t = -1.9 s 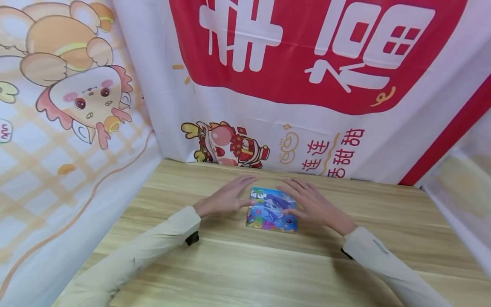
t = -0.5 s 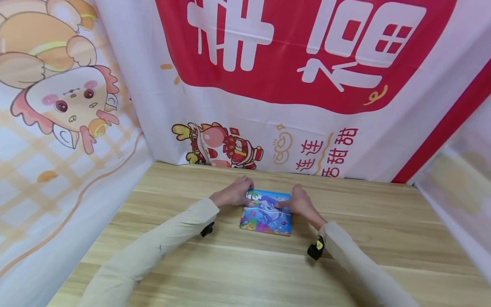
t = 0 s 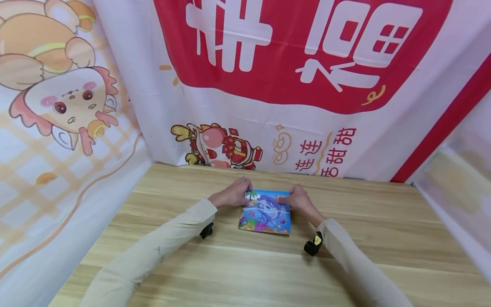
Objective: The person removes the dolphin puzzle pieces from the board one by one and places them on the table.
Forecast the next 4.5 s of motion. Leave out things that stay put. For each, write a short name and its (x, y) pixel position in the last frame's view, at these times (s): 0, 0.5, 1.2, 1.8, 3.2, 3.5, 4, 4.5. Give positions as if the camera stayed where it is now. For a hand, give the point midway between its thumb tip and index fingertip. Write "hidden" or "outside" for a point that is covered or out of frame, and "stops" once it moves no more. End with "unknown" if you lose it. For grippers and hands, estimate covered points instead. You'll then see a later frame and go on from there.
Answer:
dolphin puzzle board: (265, 212) (265, 212) (266, 212) (278, 211) stops
palm tree puzzle piece: (252, 196) (252, 195) (250, 191) (228, 187) (232, 192) (236, 193) stops
left hand: (249, 197) (250, 196) (244, 185) (223, 181) (227, 186) (229, 187) stops
right hand: (280, 197) (277, 197) (280, 197) (293, 196) stops

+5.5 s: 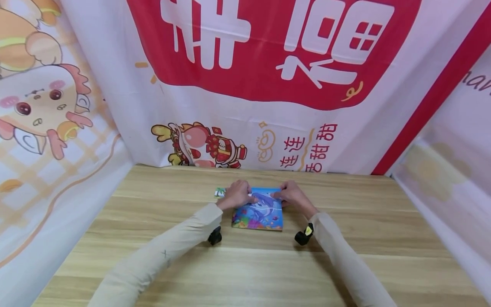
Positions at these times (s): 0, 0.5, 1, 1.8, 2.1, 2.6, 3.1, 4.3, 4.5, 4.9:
puzzle piece with purple dolphin back: (259, 194) (259, 195) (258, 193) (228, 182) (212, 183) (201, 188) stops
left hand: (250, 200) (250, 199) (249, 193) (219, 178) (203, 178) (193, 184) (195, 187) (194, 180) (206, 178) (247, 186)

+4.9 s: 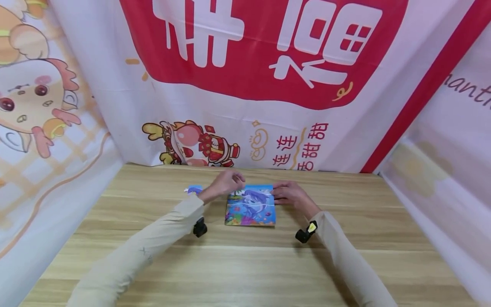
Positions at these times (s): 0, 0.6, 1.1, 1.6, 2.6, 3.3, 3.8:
sky-blue corner puzzle piece: (265, 191) (265, 191) (265, 193) (266, 193) (243, 182) (190, 178) (178, 185)
left hand: (240, 184) (256, 194) (256, 194) (257, 193) (237, 177) (184, 171) (173, 178)

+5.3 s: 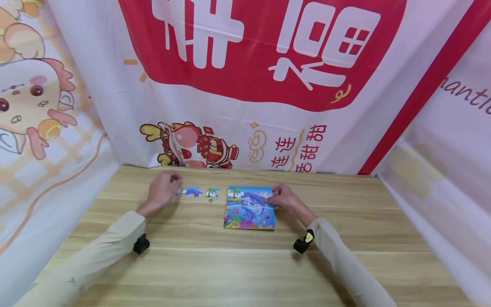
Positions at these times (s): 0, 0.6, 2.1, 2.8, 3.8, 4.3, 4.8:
blue water edge puzzle piece: (234, 206) (234, 206) (235, 206) (221, 204) (207, 210) stops
left hand: (179, 179) (226, 196) (232, 198) (214, 195) (202, 203) (201, 208) (202, 208)

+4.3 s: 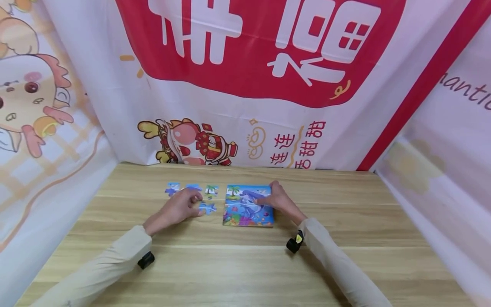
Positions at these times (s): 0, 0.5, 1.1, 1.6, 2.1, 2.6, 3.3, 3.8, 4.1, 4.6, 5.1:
puzzle piece with white dolphin belly: (249, 204) (249, 204) (249, 204) (249, 204) (252, 204) (251, 204) (252, 204) (251, 202) (249, 200) (220, 193) (189, 201)
left hand: (200, 205) (202, 205) (203, 196) (231, 189) (245, 201) (246, 201) (246, 197) (247, 195) (244, 190) (215, 185) (185, 193)

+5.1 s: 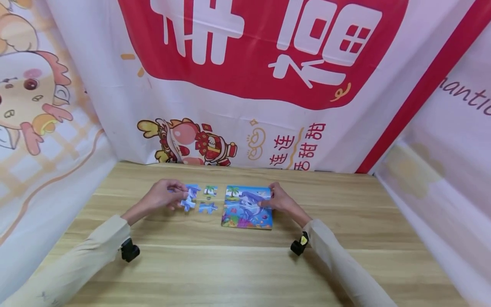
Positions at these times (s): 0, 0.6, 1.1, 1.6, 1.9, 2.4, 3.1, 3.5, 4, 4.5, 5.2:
puzzle piece with dolphin head: (264, 210) (264, 210) (264, 210) (264, 210) (264, 210) (264, 210) (262, 206) (261, 205) (259, 203) (259, 205) (255, 200)
left hand: (184, 193) (180, 200) (179, 201) (186, 190) (203, 182) (240, 191) (253, 206) (252, 203) (251, 199) (252, 203) (248, 195)

